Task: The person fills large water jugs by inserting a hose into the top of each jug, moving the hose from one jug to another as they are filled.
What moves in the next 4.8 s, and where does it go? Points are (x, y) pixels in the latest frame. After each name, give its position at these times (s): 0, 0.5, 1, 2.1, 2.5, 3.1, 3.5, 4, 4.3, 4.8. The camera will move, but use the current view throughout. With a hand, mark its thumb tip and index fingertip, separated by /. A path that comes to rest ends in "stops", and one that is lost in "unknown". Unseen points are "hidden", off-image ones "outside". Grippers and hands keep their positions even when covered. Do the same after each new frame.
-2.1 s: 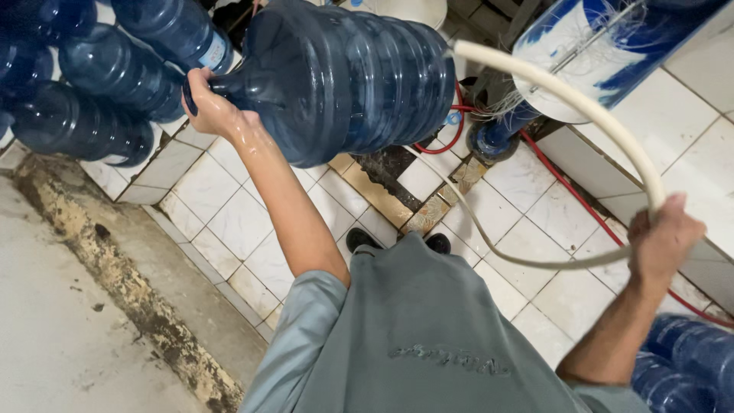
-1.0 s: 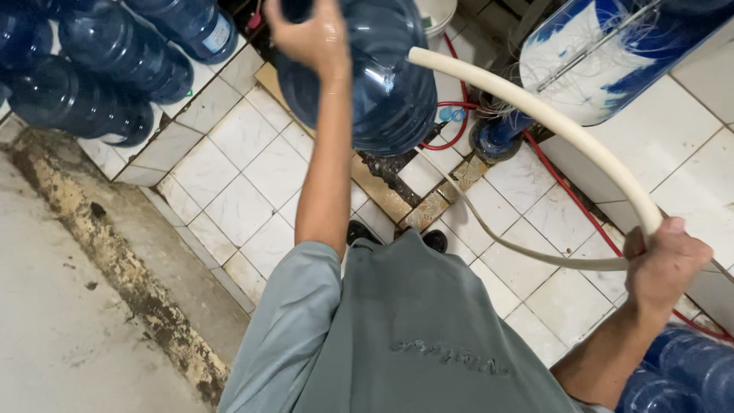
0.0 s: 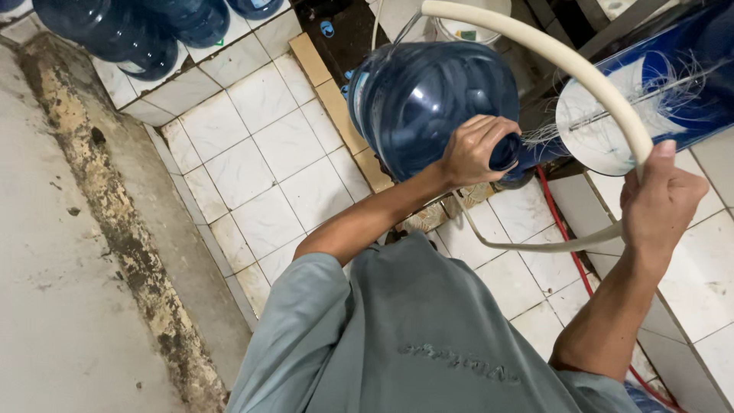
cream water hose: (596, 83) (619, 152) (573, 166) (633, 148) (565, 197) (451, 152) (394, 155) (341, 151) (346, 155) (315, 142)
large blue water jug: (430, 109) (412, 111) (411, 124) (410, 92) (366, 88) (204, 177) (97, 195) (9, 195) outside outside
left hand: (517, 157)/(515, 131) (459, 74)/(440, 54) (432, 57)/(414, 48) (277, 42)/(276, 48) (242, 58)/(228, 63) (203, 126)/(178, 123) outside outside outside outside
right hand: (668, 145)/(632, 197) (710, 236)/(658, 280) (649, 240)/(616, 271) (681, 224)/(648, 257) (611, 251)/(588, 278) (495, 187)/(495, 217) (439, 190)/(445, 218) (372, 174)/(384, 206) (365, 183)/(373, 210) (332, 207)/(353, 202)

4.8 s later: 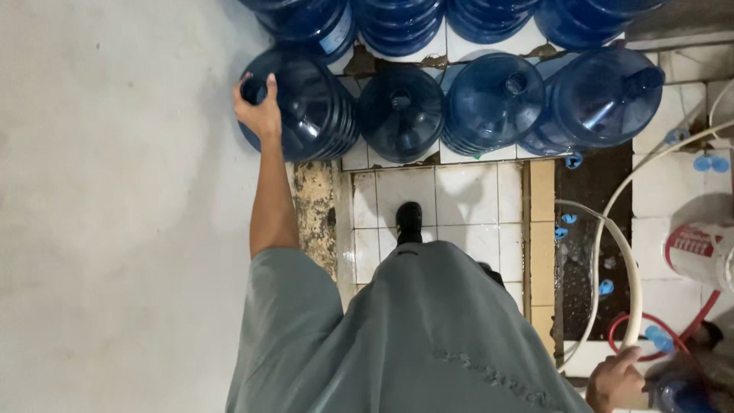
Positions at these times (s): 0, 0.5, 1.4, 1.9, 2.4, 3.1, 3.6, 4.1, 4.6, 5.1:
cream water hose: (631, 264) (624, 276) outside outside outside outside outside outside outside outside
left hand: (270, 75)/(249, 75) (273, 101)/(217, 118) outside/(561, 409) outside outside outside outside outside outside outside
right hand: (619, 348)/(637, 351) (623, 348)/(582, 358) outside outside outside outside outside outside outside outside

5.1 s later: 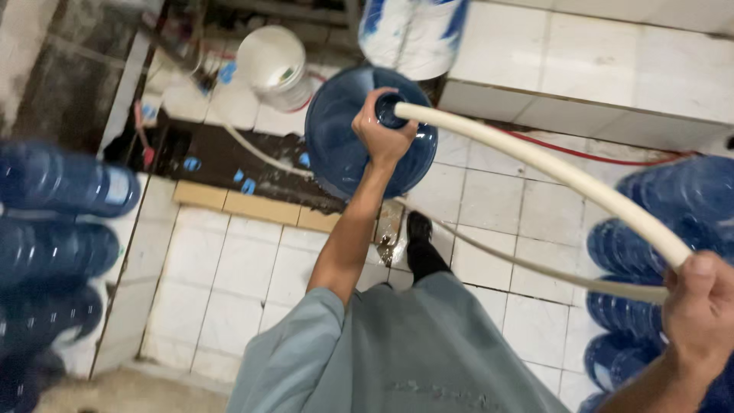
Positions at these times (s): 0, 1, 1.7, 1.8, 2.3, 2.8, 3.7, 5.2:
cream water hose: (585, 186) (427, 20) (408, 31) (398, 2) outside outside (425, 21) (376, 57)
large blue water jug: (369, 133) (268, 113) (281, 94) (284, 98) (249, 108) (229, 98) (237, 129) (237, 150)
left hand: (414, 112)/(395, 92) (219, 73)/(207, 81) (172, 151)/(173, 154) (170, 156)/(172, 158) (127, 193)/(135, 194) (100, 201)/(108, 201) (257, 64)/(240, 61) (236, 108)/(215, 114)
right hand: (701, 261)/(666, 286) outside/(529, 30) (492, 12)/(497, 53) (493, 1)/(495, 46) (530, 4)/(526, 49) outside/(562, 28) (536, 3)/(536, 47) (466, 37)/(472, 75)

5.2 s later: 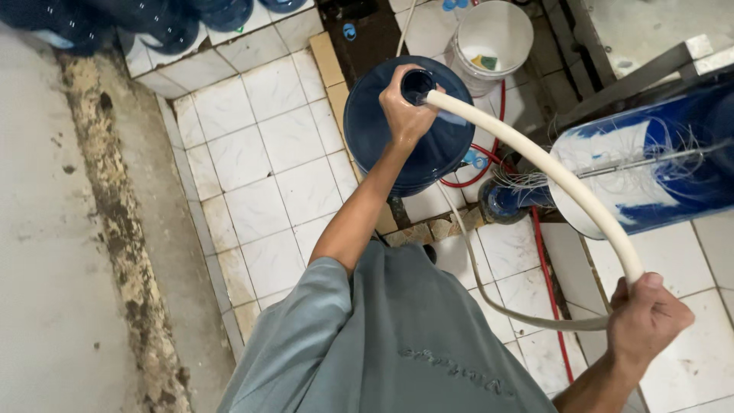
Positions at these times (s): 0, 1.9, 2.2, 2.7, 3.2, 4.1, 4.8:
cream water hose: (573, 186) (385, 128) (358, 137) (341, 225) outside outside outside
large blue water jug: (408, 126) (252, 21) (248, 39) stops
left hand: (440, 85)/(423, 72) (277, 71)/(249, 63) (302, 88)/(308, 89) (391, 138)/(379, 151) (421, 248)/(410, 246) (409, 358)/(405, 347) outside
right hand: (653, 271)/(614, 289) (400, 147)/(390, 166) (377, 159)/(367, 178) (333, 278)/(323, 287) outside/(310, 405) outside outside

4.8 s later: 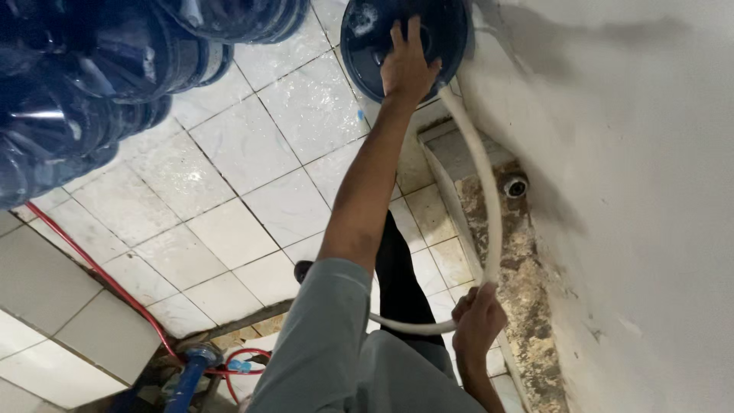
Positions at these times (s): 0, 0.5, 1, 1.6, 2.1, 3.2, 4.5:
cream water hose: (487, 189) (452, 234) (440, 293) outside outside outside outside
large blue water jug: (404, 48) (404, 118) (330, 199) outside outside outside hidden
left hand: (438, 61)/(410, 7) (408, 157)/(381, 133) (297, 274)/(263, 272) outside outside outside unknown
right hand: (491, 282)/(469, 302) (481, 312)/(472, 347) (527, 350)/(538, 380) outside outside outside outside

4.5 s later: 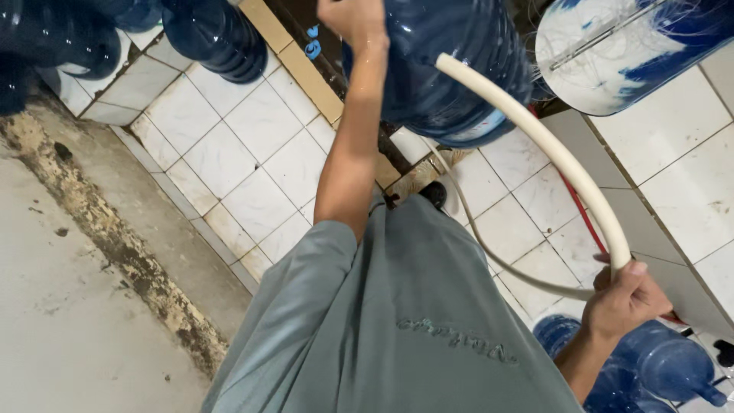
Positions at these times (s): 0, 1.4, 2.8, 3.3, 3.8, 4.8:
cream water hose: (568, 166) (647, 180) (630, 133) (628, 88) (604, 51) (617, 147)
large blue water jug: hidden (417, 37) (406, 60) (412, 75) (428, 86) (409, 83)
right hand: (643, 264)/(599, 272) (684, 265)/(639, 267) (730, 219)/(666, 230) (725, 174)/(666, 195) (696, 122)/(641, 158) (707, 239)/(649, 245)

